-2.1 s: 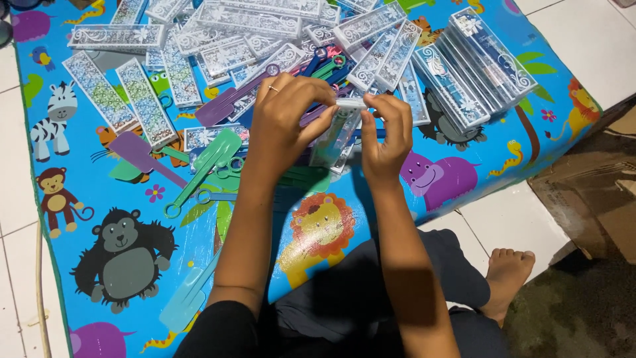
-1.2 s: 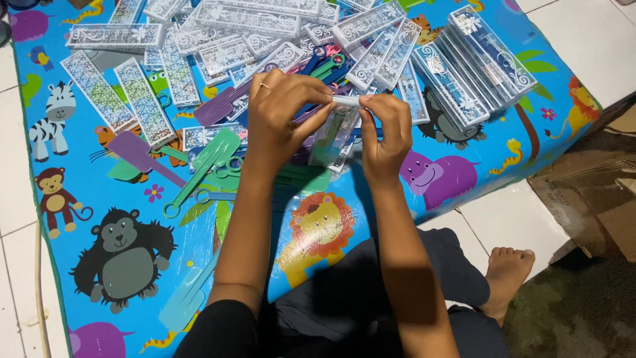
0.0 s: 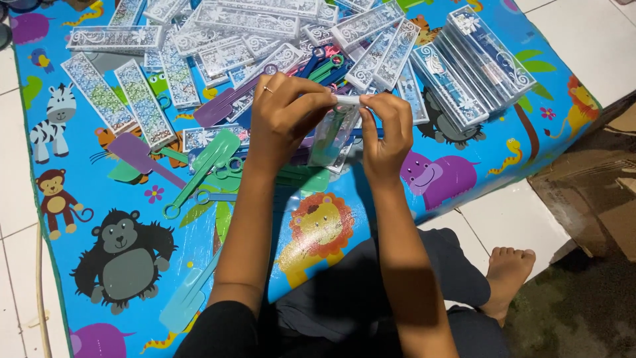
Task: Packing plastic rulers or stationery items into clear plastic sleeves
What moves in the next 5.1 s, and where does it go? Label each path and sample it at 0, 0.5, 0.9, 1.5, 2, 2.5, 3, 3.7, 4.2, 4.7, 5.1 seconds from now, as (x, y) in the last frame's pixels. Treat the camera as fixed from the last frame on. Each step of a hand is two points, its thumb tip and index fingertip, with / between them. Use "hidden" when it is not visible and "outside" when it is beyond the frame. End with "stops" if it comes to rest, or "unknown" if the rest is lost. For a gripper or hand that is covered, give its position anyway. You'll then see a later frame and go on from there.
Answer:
right hand: (365, 107)/(362, 98) (361, 109)/(360, 99) (359, 110)/(360, 96) (362, 109)/(355, 98) (362, 109)/(362, 93) (366, 110)/(372, 88) (363, 110)/(357, 99) stops

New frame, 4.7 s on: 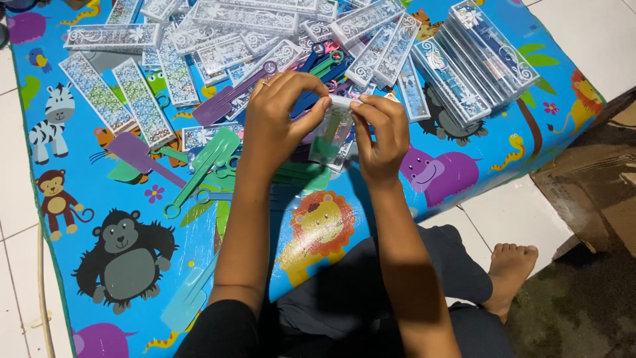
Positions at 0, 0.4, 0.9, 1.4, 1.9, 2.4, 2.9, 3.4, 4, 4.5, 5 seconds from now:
left hand: (329, 97)/(327, 97) (326, 93)/(328, 95) (330, 101)/(331, 99) (329, 104)/(328, 102) (326, 104)/(327, 102) (328, 104)/(328, 101) (350, 109)/(330, 99) (353, 103)/(329, 98) (345, 106)/(332, 95) (336, 99)/(337, 95) (338, 99)/(338, 98)
right hand: (355, 109)/(353, 104) (356, 108)/(355, 101) (356, 109)/(357, 101) (357, 110)/(357, 99) (356, 110)/(356, 101) (357, 109)/(358, 103) (354, 109)/(354, 102) (353, 109)/(356, 102) (358, 109)/(361, 101) (362, 108)/(366, 98) (364, 106)/(361, 99)

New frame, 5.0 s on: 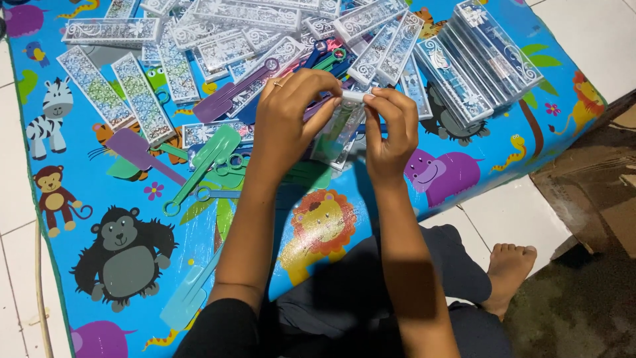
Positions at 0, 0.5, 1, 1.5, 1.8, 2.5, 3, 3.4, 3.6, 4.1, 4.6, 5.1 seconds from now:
clear box with green utensils: (339, 126) (339, 126) (337, 127) (335, 129) (344, 117) (351, 100) (356, 98) (353, 95) (348, 88) (368, 77) (356, 69) (349, 61)
left hand: (342, 96)/(341, 94) (341, 93)/(342, 92) (339, 95)/(338, 94) (334, 100)/(332, 97) (331, 110)/(328, 102) (343, 103)/(333, 98) (345, 103)/(350, 103) (347, 105)/(349, 98) (329, 90)/(325, 62) (317, 105)/(295, 43) (307, 91)/(283, 35) (292, 81)/(259, 30)
right hand: (368, 102)/(364, 96) (362, 106)/(367, 91) (359, 107)/(365, 94) (353, 110)/(363, 101) (351, 112)/(362, 111) (366, 106)/(376, 111) (366, 106)/(374, 108) (367, 106)/(381, 111) (387, 102)/(407, 102) (427, 100)/(431, 99) (418, 95)/(420, 96) (415, 94)/(419, 92)

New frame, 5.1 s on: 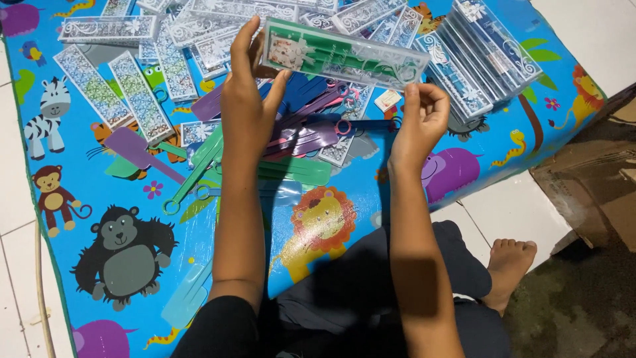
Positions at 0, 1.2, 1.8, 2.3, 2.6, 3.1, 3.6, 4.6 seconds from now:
clear box with green utensils: (346, 56) (341, 51) (348, 60) (420, 54) (457, 68) (453, 71) stops
left hand: (288, 76)/(254, 23) (284, 58)/(276, 30) (293, 76)/(285, 45) (306, 89)/(289, 46) (306, 91)/(292, 49) (308, 95)/(296, 54) (311, 95)/(300, 62) (313, 96)/(303, 70)
right hand: (413, 88)/(417, 87) (401, 90)/(403, 86) (405, 94)/(409, 86) (457, 100)/(466, 99) (481, 118)/(488, 120) (482, 116)/(485, 120) (484, 115)/(484, 115) (480, 118)/(481, 115)

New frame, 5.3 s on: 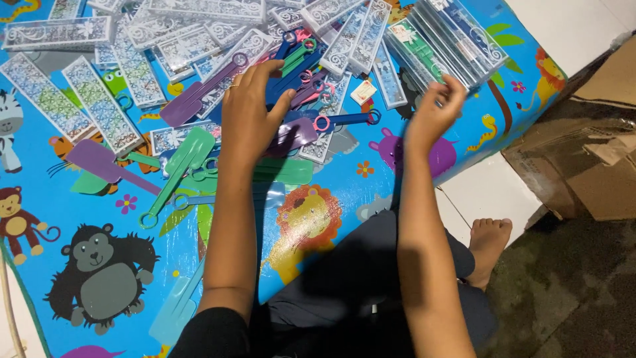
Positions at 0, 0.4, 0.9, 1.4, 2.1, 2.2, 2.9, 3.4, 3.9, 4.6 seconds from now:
empty clear patterned box: (344, 40) (344, 40) (367, 40) (359, 53) (360, 52) (361, 51) (386, 45) (332, 51) (311, 74) (312, 73)
empty clear patterned box: (370, 35) (370, 35) (401, 33) (392, 35) stops
left hand: (292, 95)/(279, 64) (280, 103)/(272, 86) (287, 105)/(281, 89) (298, 107)/(294, 90) (300, 107)/(297, 90) (301, 107)/(298, 91) (307, 109)/(303, 90) (298, 80)/(292, 66) (279, 72)/(289, 61) (283, 76)/(284, 63)
right hand: (434, 83)/(443, 74) (325, 94)/(332, 82) (327, 83)/(335, 70) (344, 88)/(342, 72) (344, 95)/(342, 77) (345, 94)/(343, 76) (389, 77)/(393, 60) (388, 84)/(388, 70) (371, 98)/(363, 77) (369, 88)/(374, 78)

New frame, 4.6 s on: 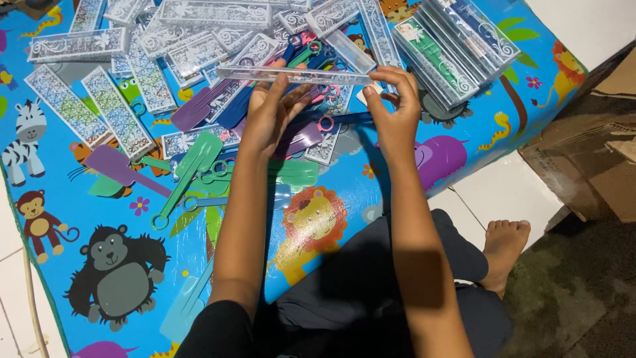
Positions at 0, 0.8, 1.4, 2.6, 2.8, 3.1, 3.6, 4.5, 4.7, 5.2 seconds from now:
empty clear patterned box: (295, 76) (294, 73) (295, 74) (296, 73) (299, 77) (304, 81) (304, 81) (315, 86) (315, 84) (312, 67)
left hand: (281, 79)/(284, 66) (277, 75)/(285, 64) (280, 75)/(285, 74) (295, 94)/(281, 50) (301, 103)/(284, 52) (304, 111)/(289, 57) (295, 113)/(290, 58) (319, 107)/(312, 113) (307, 107)/(303, 83) (311, 98)/(287, 39)
right hand: (366, 90)/(371, 80) (366, 88)/(374, 77) (368, 87)/(374, 86) (386, 80)/(372, 85) (385, 80)/(374, 85) (383, 82)/(379, 82) (377, 83)/(381, 87) (382, 79)/(385, 80) (384, 77)/(384, 78) (380, 83)/(379, 85)

